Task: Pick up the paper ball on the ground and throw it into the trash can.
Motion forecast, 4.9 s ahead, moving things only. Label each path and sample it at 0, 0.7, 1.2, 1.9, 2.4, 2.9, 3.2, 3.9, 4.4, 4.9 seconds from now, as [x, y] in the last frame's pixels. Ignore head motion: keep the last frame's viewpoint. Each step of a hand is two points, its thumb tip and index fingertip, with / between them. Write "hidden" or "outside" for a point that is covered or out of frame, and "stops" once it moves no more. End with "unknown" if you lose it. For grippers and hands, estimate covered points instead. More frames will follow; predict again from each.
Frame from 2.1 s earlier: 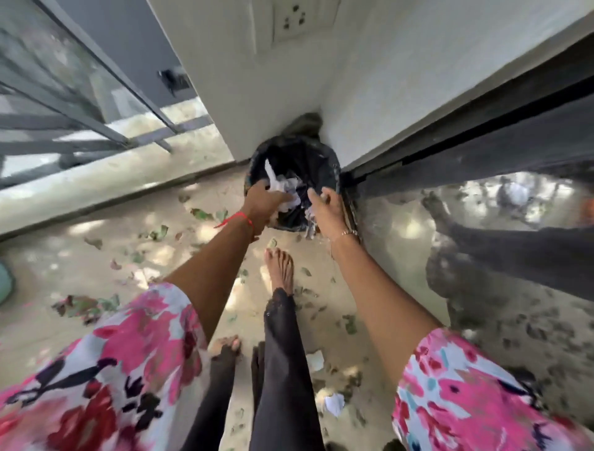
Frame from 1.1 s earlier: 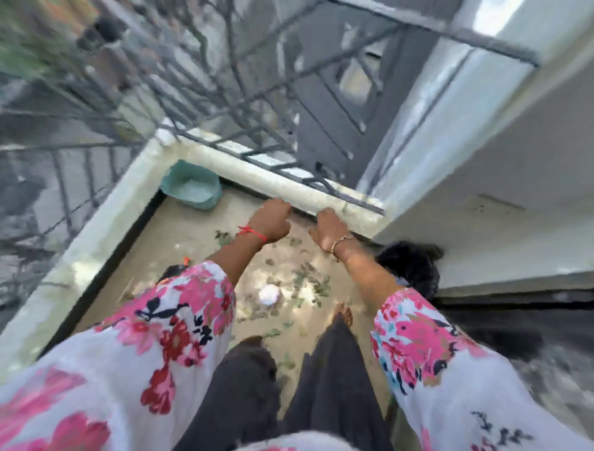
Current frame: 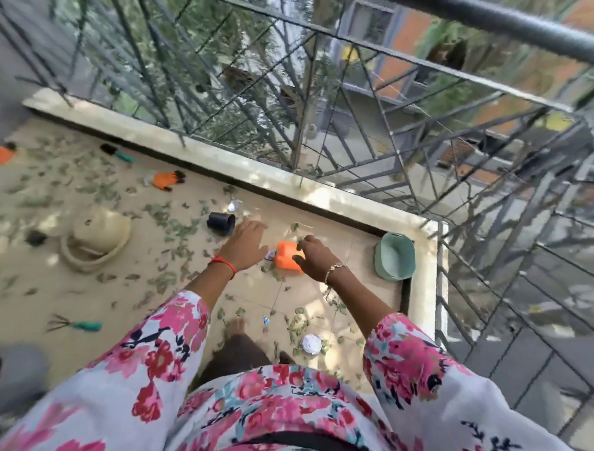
small crumpled white paper: [232, 206] [232, 206] [232, 206] [232, 206] [232, 206] [241, 210] [251, 221] [251, 240] [250, 242] [271, 274]
small crumpled white paper: [270, 255] [270, 255] [270, 255] [270, 255] [270, 255] [270, 255] [270, 255] [260, 253] [263, 254] [256, 282]
left hand: [267, 243]/[265, 221] [151, 207]/[148, 191] [127, 192]/[124, 184] [206, 188]/[207, 186] [233, 212]/[234, 207] [240, 211]/[239, 210] [246, 222]/[250, 220] [252, 242]/[255, 240] [257, 246]/[254, 248] [272, 282]/[269, 280]
right hand: [296, 255]/[300, 250] [193, 209]/[199, 205] [168, 195]/[175, 194] [229, 203]/[232, 203] [242, 214]/[244, 211] [247, 220]/[248, 216] [255, 246]/[263, 240] [264, 254]/[269, 246] [258, 252]/[261, 249] [260, 280]/[260, 276]

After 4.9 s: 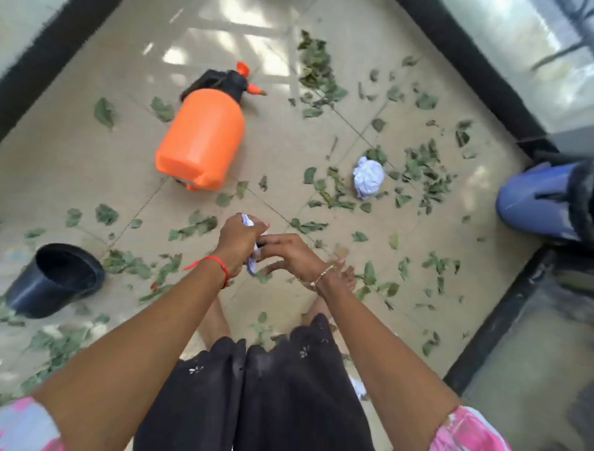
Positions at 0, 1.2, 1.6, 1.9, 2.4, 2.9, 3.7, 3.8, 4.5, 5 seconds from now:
small crumpled white paper: [247, 221] [351, 218] [371, 285] [381, 310] [385, 323] [385, 340] [434, 406] [430, 417] outside outside
small crumpled white paper: [252, 260] [336, 241] hidden hidden hidden hidden hidden hidden hidden hidden
large white paper ball: [368, 177] [351, 228] [350, 302] [353, 320] [356, 324] [355, 339] [383, 397] [376, 402] outside outside
flat white paper piece: [357, 388] [357, 388] [357, 388] [357, 388] [420, 402] hidden hidden hidden hidden hidden
crumpled white paper piece: [354, 390] [354, 390] [354, 390] [354, 390] [354, 390] [364, 391] [348, 429] [346, 440] outside outside
left hand: [266, 224]/[262, 233] [363, 213]/[360, 227] [373, 301]/[375, 291] [375, 325]/[382, 323] [374, 331]/[385, 330] [375, 353]/[385, 346] [419, 420]/[427, 409] [414, 432]/[423, 418] outside outside
right hand: [258, 256]/[249, 254] [359, 238]/[368, 222] [380, 312]/[380, 305] [371, 347]/[392, 347] [359, 366]/[362, 364] [355, 389]/[349, 389] [355, 422]/[353, 424] [349, 435]/[351, 429] outside outside

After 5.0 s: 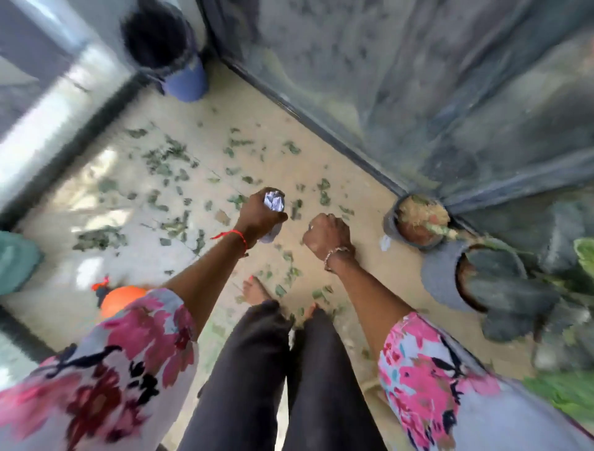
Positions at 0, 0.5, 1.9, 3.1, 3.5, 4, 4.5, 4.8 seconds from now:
small crumpled white paper: [274, 201] [32, 165] [129, 24] hidden hidden hidden hidden hidden
large white paper ball: [271, 230] [65, 209] [145, 28] hidden hidden hidden hidden hidden
crumpled white paper piece: [276, 227] [126, 148] [150, 12] hidden hidden hidden hidden hidden
left hand: [284, 219]/[284, 199] [65, 178]/[64, 160] outside/[135, 34] [84, 259]/[85, 267] [141, 264]/[140, 272] [218, 237]/[217, 243] [227, 249]/[222, 255] [234, 254]/[229, 259]
right hand: [313, 233]/[313, 229] [115, 152]/[133, 158] [141, 10]/[146, 7] [82, 225]/[92, 226] [139, 245]/[144, 243] [192, 220]/[190, 220] [209, 254]/[207, 255] [212, 263]/[212, 265]

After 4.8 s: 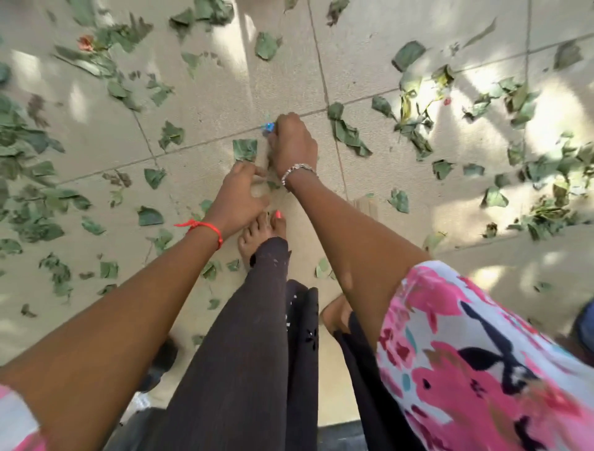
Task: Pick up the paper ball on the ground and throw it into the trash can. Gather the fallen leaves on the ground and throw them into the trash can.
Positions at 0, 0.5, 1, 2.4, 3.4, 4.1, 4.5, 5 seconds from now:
small blue wrapper: [270, 127] [572, 244] outside hidden hidden hidden hidden hidden
left hand: [263, 194]/[263, 173] [464, 198]/[471, 169] outside [401, 146]/[409, 61] unknown
right hand: [281, 130]/[280, 127] [510, 194]/[493, 174] outside [523, 145]/[519, 138] unknown

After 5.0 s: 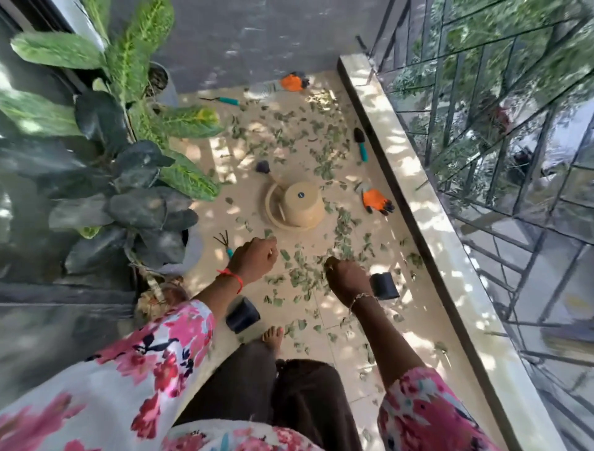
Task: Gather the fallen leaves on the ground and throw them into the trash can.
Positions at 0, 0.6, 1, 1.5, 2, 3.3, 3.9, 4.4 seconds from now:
pile of green fallen leaves: [322, 139] [322, 139] [322, 139] [322, 139] [322, 139] [324, 117] [321, 112] [319, 113]
left hand: [271, 249]/[271, 253] [317, 211]/[313, 218] [350, 162]/[355, 168] [344, 103]/[349, 107] [344, 62]/[339, 54] [318, 102]/[308, 96] [314, 94]/[308, 90] [311, 94]/[305, 92]
right hand: [332, 267]/[331, 269] [372, 225]/[368, 228] [405, 172]/[402, 179] [403, 104]/[401, 109] [394, 58]/[394, 64] [336, 97]/[344, 97] [322, 84]/[322, 81] [315, 88]/[312, 92]

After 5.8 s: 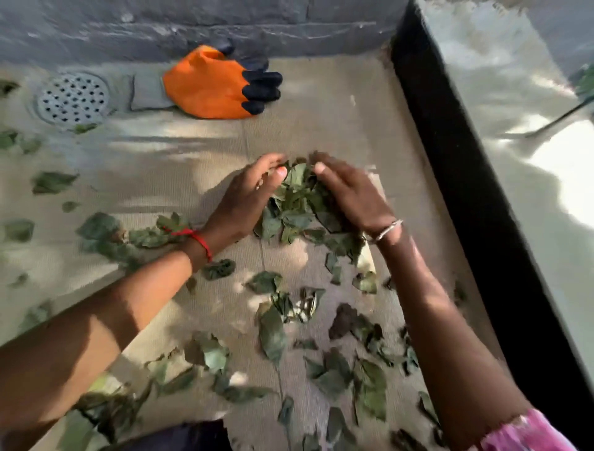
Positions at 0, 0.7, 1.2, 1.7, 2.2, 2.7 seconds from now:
pile of green fallen leaves: [302, 206] [288, 305] [261, 334] [214, 359] [183, 356] [199, 332]
left hand: [285, 169]/[291, 155] [285, 241]/[287, 219] [262, 265]/[270, 247] [207, 292]/[210, 254] [147, 316]/[144, 269] [132, 259]/[117, 225]
right hand: [314, 164]/[307, 154] [305, 248]/[296, 233] [275, 282]/[272, 253] [223, 298]/[227, 259] [218, 261]/[234, 225] [241, 216]/[267, 183]

